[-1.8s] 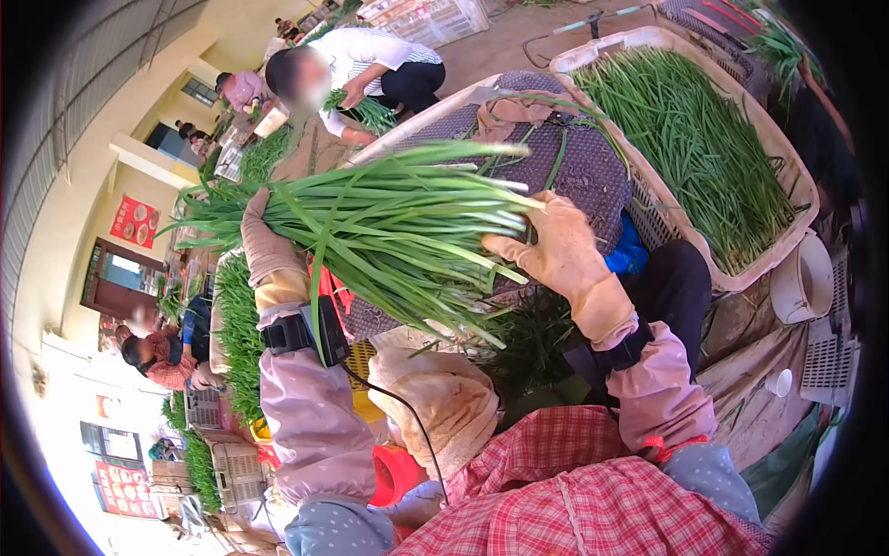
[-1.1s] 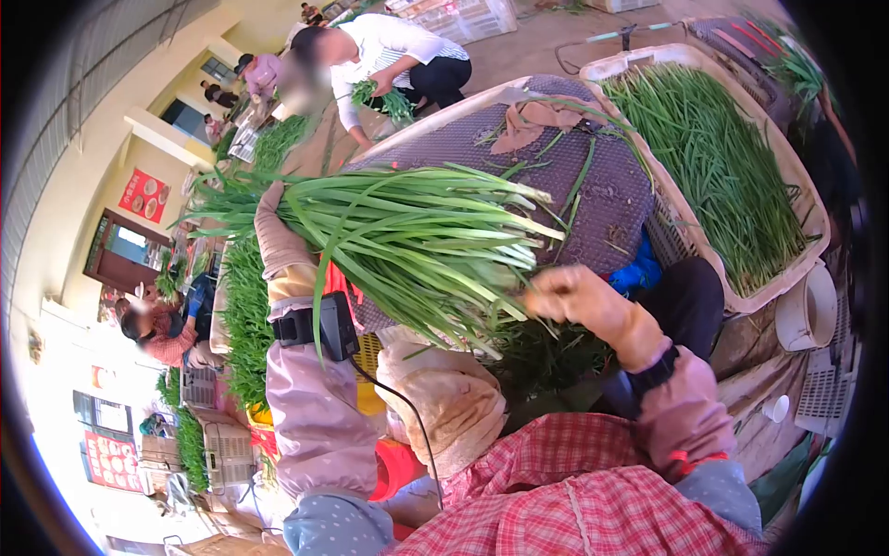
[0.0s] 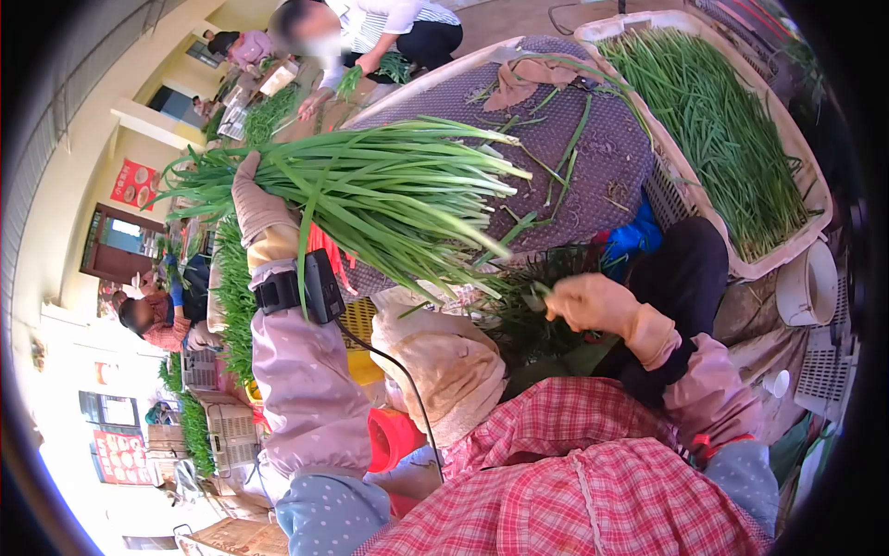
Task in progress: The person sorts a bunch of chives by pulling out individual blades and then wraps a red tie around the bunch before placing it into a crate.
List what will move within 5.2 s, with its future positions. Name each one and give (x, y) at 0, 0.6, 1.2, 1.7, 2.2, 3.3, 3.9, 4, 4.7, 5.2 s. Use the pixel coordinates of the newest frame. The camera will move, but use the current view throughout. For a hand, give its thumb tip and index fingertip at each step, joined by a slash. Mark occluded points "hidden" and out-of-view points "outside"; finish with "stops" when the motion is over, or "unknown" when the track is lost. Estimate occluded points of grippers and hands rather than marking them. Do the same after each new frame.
bunch of green chives: (354, 188) (375, 182) (331, 199) (341, 183) (277, 200) (295, 246) (306, 263) (291, 269) (293, 253) (311, 222)
left hand: (256, 150)/(272, 146) (262, 138)/(283, 132) (118, 106)/(184, 14) (181, 123)/(208, 87) (145, 158)/(163, 118) (120, 227)/(126, 165) (147, 246)/(148, 184) (136, 254)/(138, 187) (157, 224)/(163, 159) (191, 175)/(204, 123)
right hand: (546, 311)/(551, 311) (530, 308)/(531, 312) (474, 27)/(440, 35) (563, 190)/(512, 198) (570, 276)/(559, 239) (550, 280)/(541, 253) (517, 283)/(478, 270) (533, 319)/(520, 315) (579, 233)/(581, 245) (459, 261)/(465, 230)

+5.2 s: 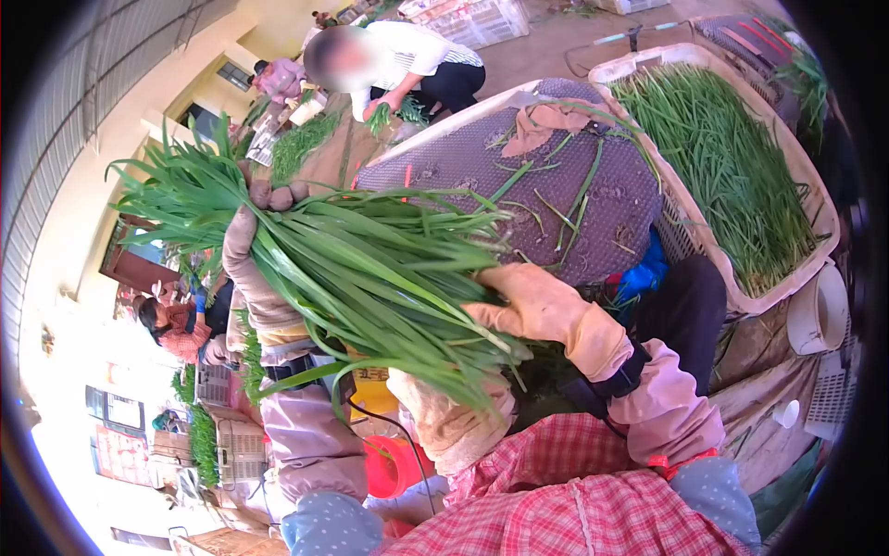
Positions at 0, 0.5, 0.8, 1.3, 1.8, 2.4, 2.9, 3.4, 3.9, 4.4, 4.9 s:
bunch of green chives: (340, 261) (378, 235) (371, 249) (347, 259) (356, 269) (361, 281) (356, 286) (358, 284) (345, 215) (375, 199) (363, 190)
left hand: (237, 211)/(247, 164) (290, 192)/(301, 176) (284, 190)/(297, 177) (265, 211)/(282, 203) (268, 227)/(283, 210) (267, 242)/(266, 209) (260, 248)/(258, 221) (249, 249)/(257, 222) (226, 162)/(245, 152) (265, 123)/(278, 122) (262, 146)/(272, 145)
right hand: (470, 302)/(477, 273) (507, 203)/(496, 212) (569, 276)/(559, 287) (534, 296)/(505, 273) (534, 319)/(534, 289) (499, 311)/(501, 297) (500, 327)/(511, 315) (527, 306)/(531, 273) (506, 296)/(503, 237) (524, 274)/(517, 281) (480, 293)/(477, 266)

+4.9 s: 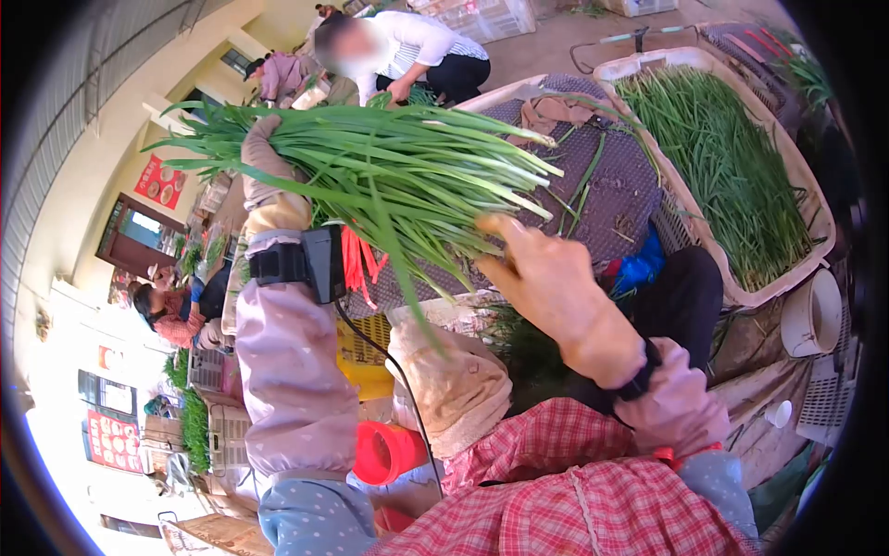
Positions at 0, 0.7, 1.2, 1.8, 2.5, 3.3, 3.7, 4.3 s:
bunch of green chives: (372, 164) (395, 166) (388, 162) (391, 156) (408, 160) (413, 161) (402, 164) (401, 170)
left hand: (277, 116)/(286, 116) (308, 108)/(321, 111) (293, 122)/(309, 123) (303, 82)/(319, 87) (319, 103)/(328, 106) (319, 105)/(333, 108) (314, 110)/(323, 115) (313, 121)/(326, 121)
right hand: (485, 264)/(483, 237) (505, 261)/(511, 247) (510, 262)/(522, 233) (467, 217)/(451, 201) (490, 259)/(493, 262) (537, 244)/(523, 257) (565, 303)/(566, 276) (532, 254)/(533, 256)

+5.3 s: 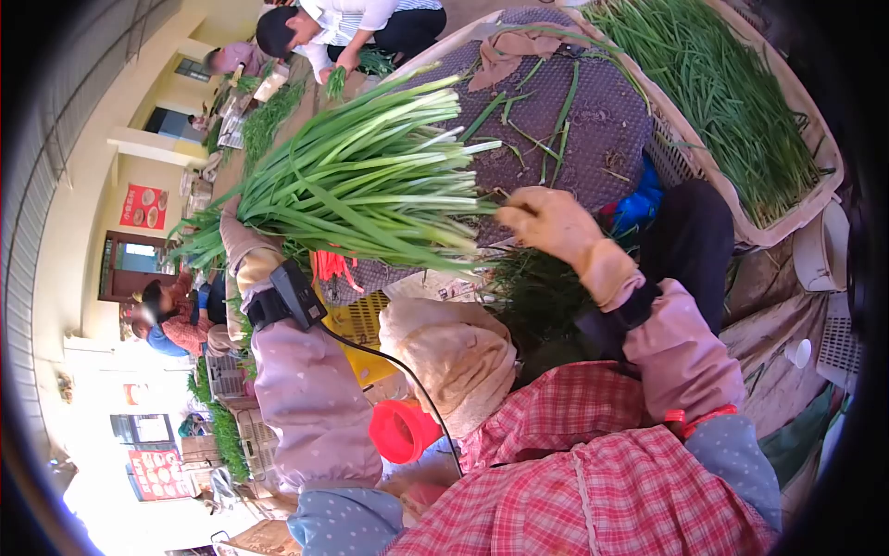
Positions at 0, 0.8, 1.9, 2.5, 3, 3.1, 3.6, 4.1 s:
bunch of green chives: (340, 188) (344, 197) (353, 202) (346, 209) (341, 232) (325, 226) (240, 247) (218, 164)
left hand: (237, 193)/(252, 183) (248, 223)/(261, 209) (252, 223)/(270, 210) (250, 226)/(267, 214) (233, 230)/(253, 214) (217, 226)/(240, 207) (130, 242)/(123, 208) (192, 149)/(205, 91)
right hand: (502, 216)/(506, 213) (483, 246)/(490, 242) (489, 276)/(492, 267) (457, 249)/(458, 231) (498, 280)/(500, 278) (525, 262)/(522, 259) (565, 160)/(556, 134) (337, 217)/(314, 55)

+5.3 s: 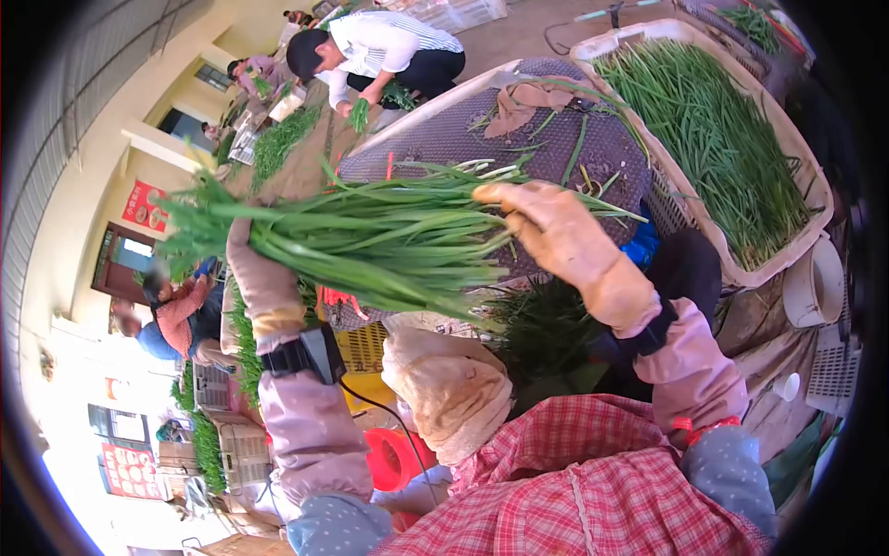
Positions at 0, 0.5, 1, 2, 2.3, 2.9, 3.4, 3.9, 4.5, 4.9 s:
bunch of green chives: (347, 234) (341, 273) (314, 291) (301, 306) (300, 297) (293, 303) (298, 304) (304, 301) (321, 284) (316, 270)
left hand: (244, 210)/(264, 201) (209, 269)/(221, 261) (189, 297)/(198, 291) (189, 307)/(193, 299) (175, 311)/(174, 303) (164, 321)/(160, 307) (161, 316)/(158, 298) (163, 307)/(160, 286) (170, 272)/(171, 258) (177, 244)/(180, 233)
right hand: (512, 219)/(485, 195) (489, 229)/(473, 232) (570, 303)/(574, 290) (544, 325)/(525, 281) (492, 253)/(493, 244) (534, 295)/(538, 295) (511, 220)/(492, 237) (429, 234)/(423, 223) (507, 253)/(464, 282) (546, 232)/(515, 247)

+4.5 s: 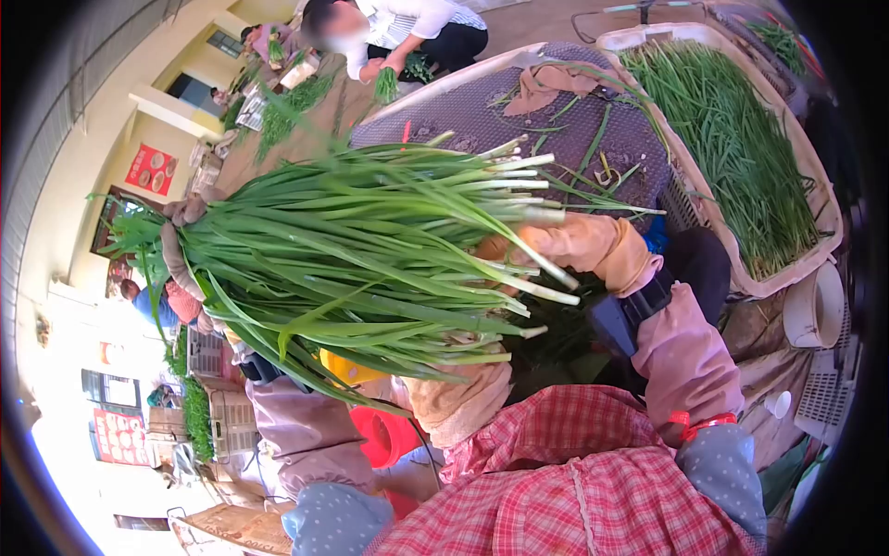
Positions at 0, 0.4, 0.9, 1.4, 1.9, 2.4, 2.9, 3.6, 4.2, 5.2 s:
bunch of green chives: (326, 250) (322, 235) (317, 237) (320, 236) (324, 236) (338, 234) (361, 226) (369, 233) stops
left hand: (166, 231)/(169, 215) (176, 201)/(180, 190) (174, 214)/(180, 208) (177, 218)/(185, 213) (193, 209)/(201, 204) (206, 202)/(217, 200) (237, 190)/(249, 190) (248, 202)/(261, 201) (247, 211)/(260, 207) (248, 203)/(261, 201)
right hand: (530, 230)/(480, 258) (569, 213)/(535, 226) (550, 307)/(565, 305) (505, 203)/(479, 212) (475, 288)/(472, 246) (464, 283)/(467, 263) (514, 220)/(531, 190) (517, 293)/(517, 279) (503, 320)/(501, 302) (484, 279)/(488, 267)

